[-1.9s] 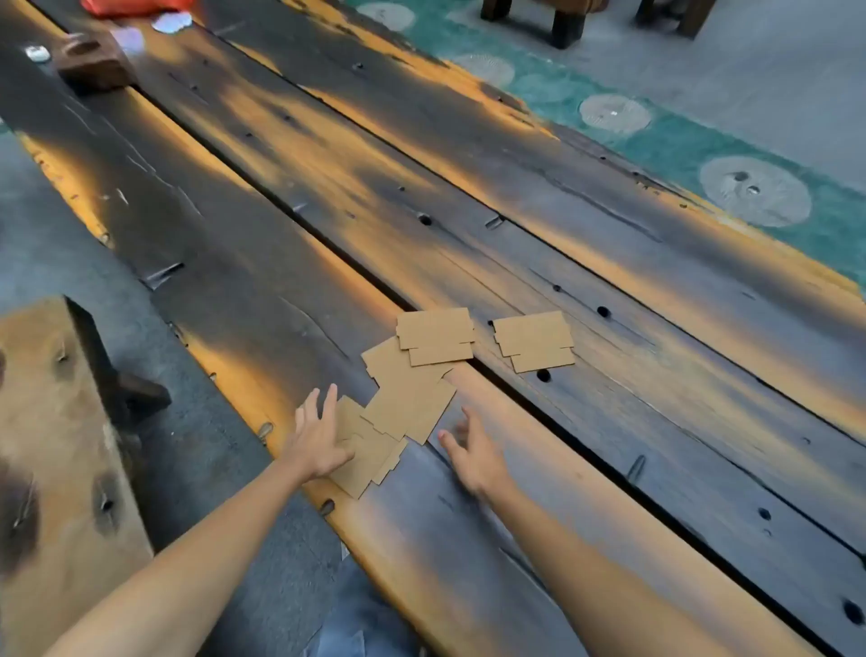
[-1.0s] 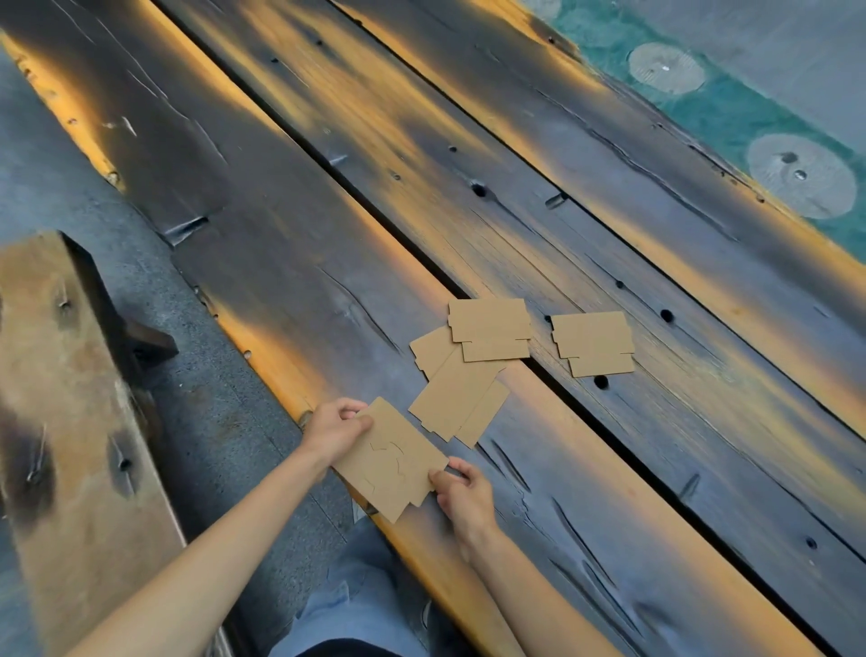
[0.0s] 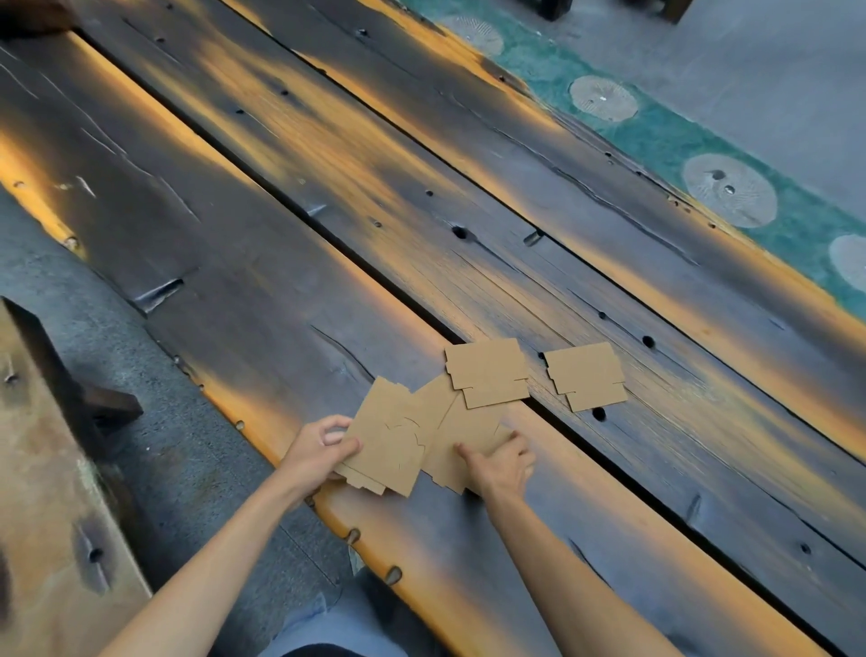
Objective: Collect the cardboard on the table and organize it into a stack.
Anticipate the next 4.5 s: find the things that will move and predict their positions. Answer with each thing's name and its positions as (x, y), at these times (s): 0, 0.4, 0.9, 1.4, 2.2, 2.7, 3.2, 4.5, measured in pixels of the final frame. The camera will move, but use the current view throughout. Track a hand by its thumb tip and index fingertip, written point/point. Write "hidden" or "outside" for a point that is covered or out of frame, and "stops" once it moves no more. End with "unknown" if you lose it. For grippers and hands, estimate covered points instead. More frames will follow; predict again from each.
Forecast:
brown cardboard sheet: (386, 436) (371, 429) (395, 434) (433, 476) (492, 418) (493, 383) (496, 380) (505, 376)
brown cardboard sheet: (464, 440) (466, 449) (507, 468) (496, 452) hidden hidden hidden hidden
brown cardboard sheet: (586, 375) (586, 375) (586, 375) (586, 375) (586, 375) (586, 366) (588, 368) (618, 372)
left hand: (359, 446)/(362, 435) (344, 443)/(347, 431) (372, 444)/(387, 419) (424, 443)/(457, 434) (473, 400)/(482, 396) (474, 369)/(482, 366) (475, 368)/(484, 364) (488, 362)/(497, 356)
right hand: (455, 444)/(513, 439) (472, 451)/(510, 451) (539, 482)/(546, 468) (539, 490)/(528, 493) (589, 450)/(591, 423) (555, 377)/(579, 369) (566, 385)/(574, 397) (662, 366)/(654, 369)

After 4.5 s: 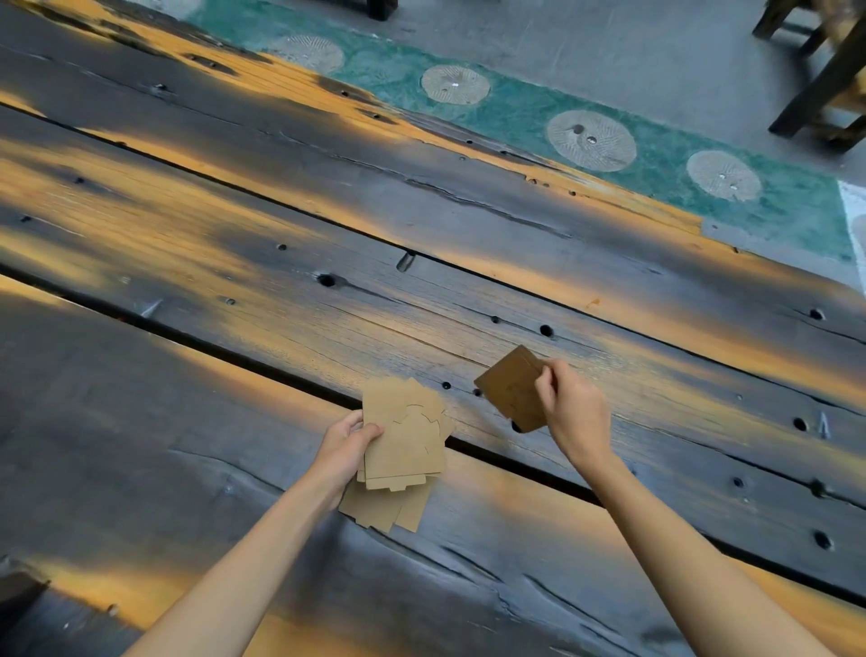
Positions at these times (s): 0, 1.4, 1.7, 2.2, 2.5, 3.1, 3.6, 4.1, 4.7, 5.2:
brown cardboard sheet: (402, 436) (363, 520) (347, 521) (347, 510) (367, 530) (355, 535) (308, 526) (304, 540) (317, 546) (361, 566)
brown cardboard sheet: (428, 402) (409, 419) (410, 422) (434, 422) (401, 455) hidden hidden hidden hidden hidden
brown cardboard sheet: (387, 507) (387, 507) (387, 507) (387, 507) (387, 507) (387, 507) (394, 478) (399, 489) (380, 512) hidden
left hand: (378, 428)/(388, 417) (333, 514)/(346, 498) (316, 518)/(329, 500) (317, 506)/(329, 491) (331, 507)/(348, 492) (325, 537)/(339, 512) (279, 539)/(287, 515) (273, 552)/(282, 529) (292, 546)/(306, 528) (330, 565)/(347, 535)
right hand: (550, 374)/(544, 377) (446, 439)/(463, 436) (436, 435)/(461, 429) (458, 439)/(470, 428) (440, 498)/(422, 490) (432, 557)/(409, 568) (392, 509)/(435, 439) (401, 524)/(445, 460) (424, 528)/(417, 524) (436, 589)/(408, 588)

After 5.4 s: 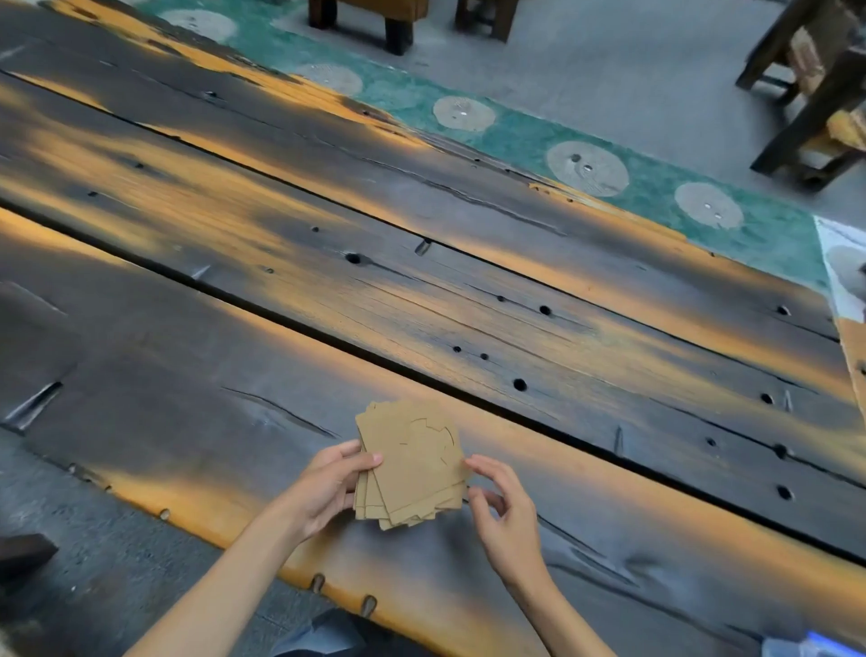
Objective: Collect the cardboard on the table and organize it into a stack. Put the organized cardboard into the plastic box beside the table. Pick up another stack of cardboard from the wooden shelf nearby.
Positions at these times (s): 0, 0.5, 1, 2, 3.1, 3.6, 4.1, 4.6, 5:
brown cardboard sheet: (410, 463) (499, 492) (590, 586) outside outside outside outside outside outside
left hand: (380, 459)/(390, 447) (479, 498)/(480, 480) (591, 571)/(580, 557) outside outside outside outside outside outside
right hand: (472, 489)/(461, 462) (523, 520)/(538, 503) (656, 634)/(675, 596) outside outside outside outside outside unknown

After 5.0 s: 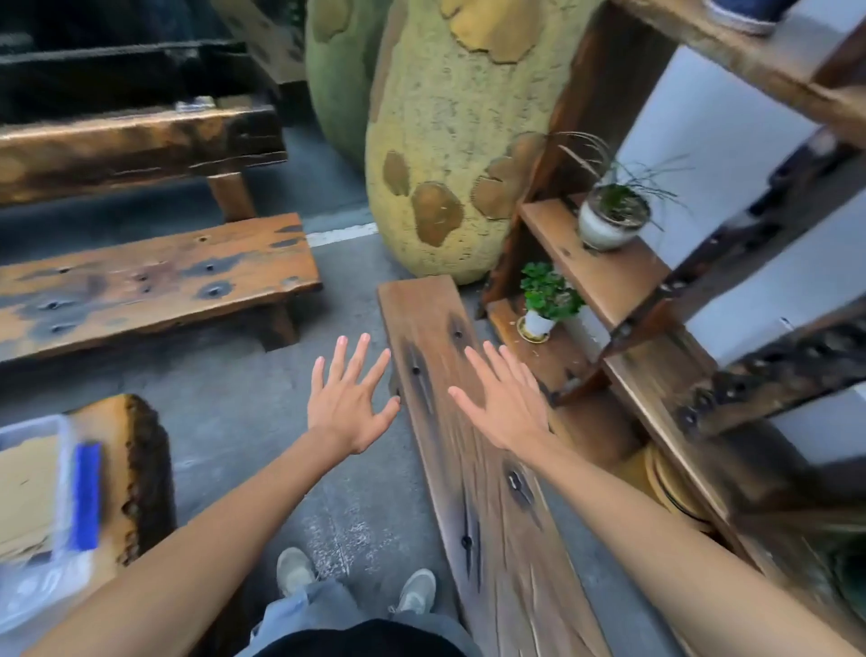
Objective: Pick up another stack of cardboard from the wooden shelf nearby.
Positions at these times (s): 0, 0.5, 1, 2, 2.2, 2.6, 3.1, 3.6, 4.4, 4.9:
stack of brown cardboard sheets: hidden outside outside outside outside outside outside outside (641, 291) (445, 313)
left hand: (397, 396)/(385, 348) (541, 368)/(544, 321) (702, 279)/(735, 228) outside outside outside outside outside (593, 293)/(588, 282) (402, 330)/(395, 316)
right hand: (455, 387)/(472, 349) (612, 376)/(641, 351) (795, 328)/(847, 321) outside outside outside outside outside (689, 325)/(692, 316) (491, 331)/(498, 317)

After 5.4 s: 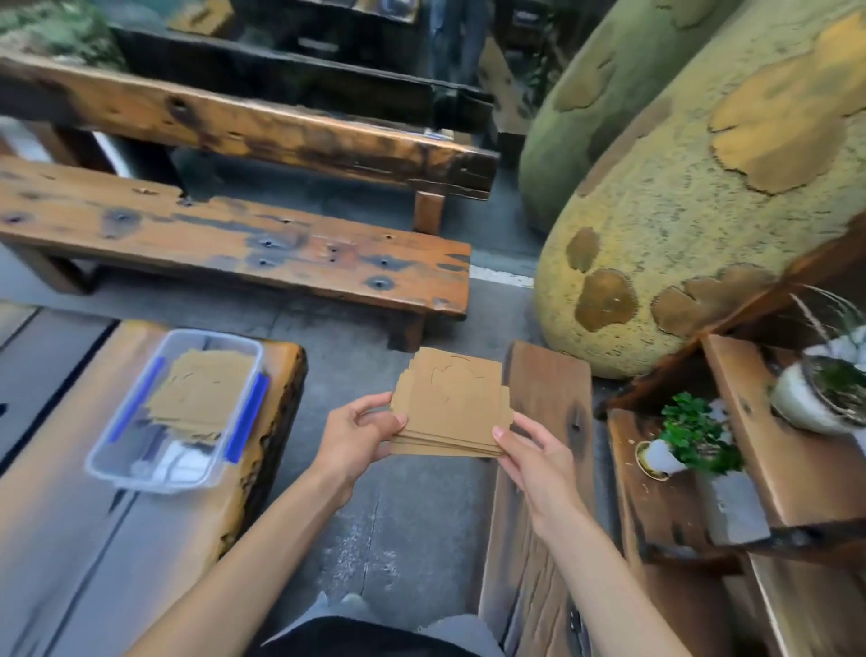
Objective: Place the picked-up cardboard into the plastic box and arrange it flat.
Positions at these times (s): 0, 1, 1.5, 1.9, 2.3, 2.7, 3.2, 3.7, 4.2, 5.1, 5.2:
stack of brown cardboard sheets: (451, 402) (198, 381) (190, 392) (192, 394) (186, 395) (191, 393) (197, 392) (203, 394) stops
left hand: (403, 421)/(395, 400) (178, 427)/(154, 428) (201, 433)/(173, 441) (198, 427)/(167, 444) (178, 399)/(125, 421) (176, 387)/(144, 408) (180, 391)/(159, 415) (180, 390)/(159, 419) (186, 382)/(176, 415) (197, 389)/(191, 408) (198, 391)/(192, 417)
right hand: (496, 430)/(506, 413) (251, 364)/(250, 353) (222, 361)/(215, 356) (210, 356)/(211, 348) (162, 378)/(144, 367) (169, 396)/(145, 382) (201, 386)/(178, 375) (200, 389)/(165, 391) (198, 388)/(193, 384) (185, 391)/(196, 385) (183, 391)/(195, 385)

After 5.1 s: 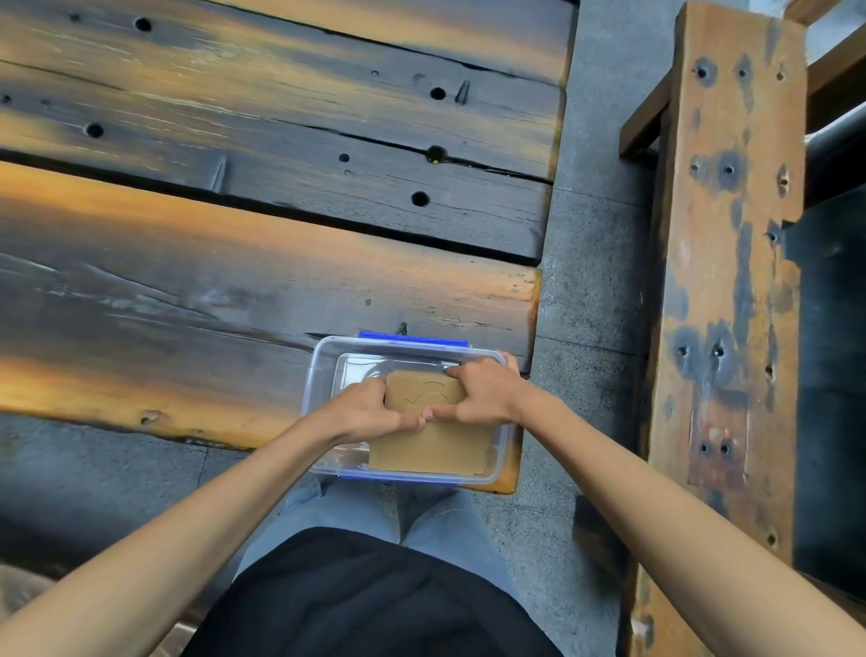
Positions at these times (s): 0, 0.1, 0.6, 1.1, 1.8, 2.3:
left hand: (425, 422)/(410, 406) (425, 420)/(403, 405) (423, 423)/(400, 407) (427, 417)/(399, 392) (419, 418)/(390, 407) (416, 418)/(398, 405)
right hand: (423, 407)/(449, 394) (422, 405)/(449, 393) (418, 406)/(447, 392) (424, 401)/(445, 379) (422, 407)/(440, 381) (415, 393)/(441, 371)

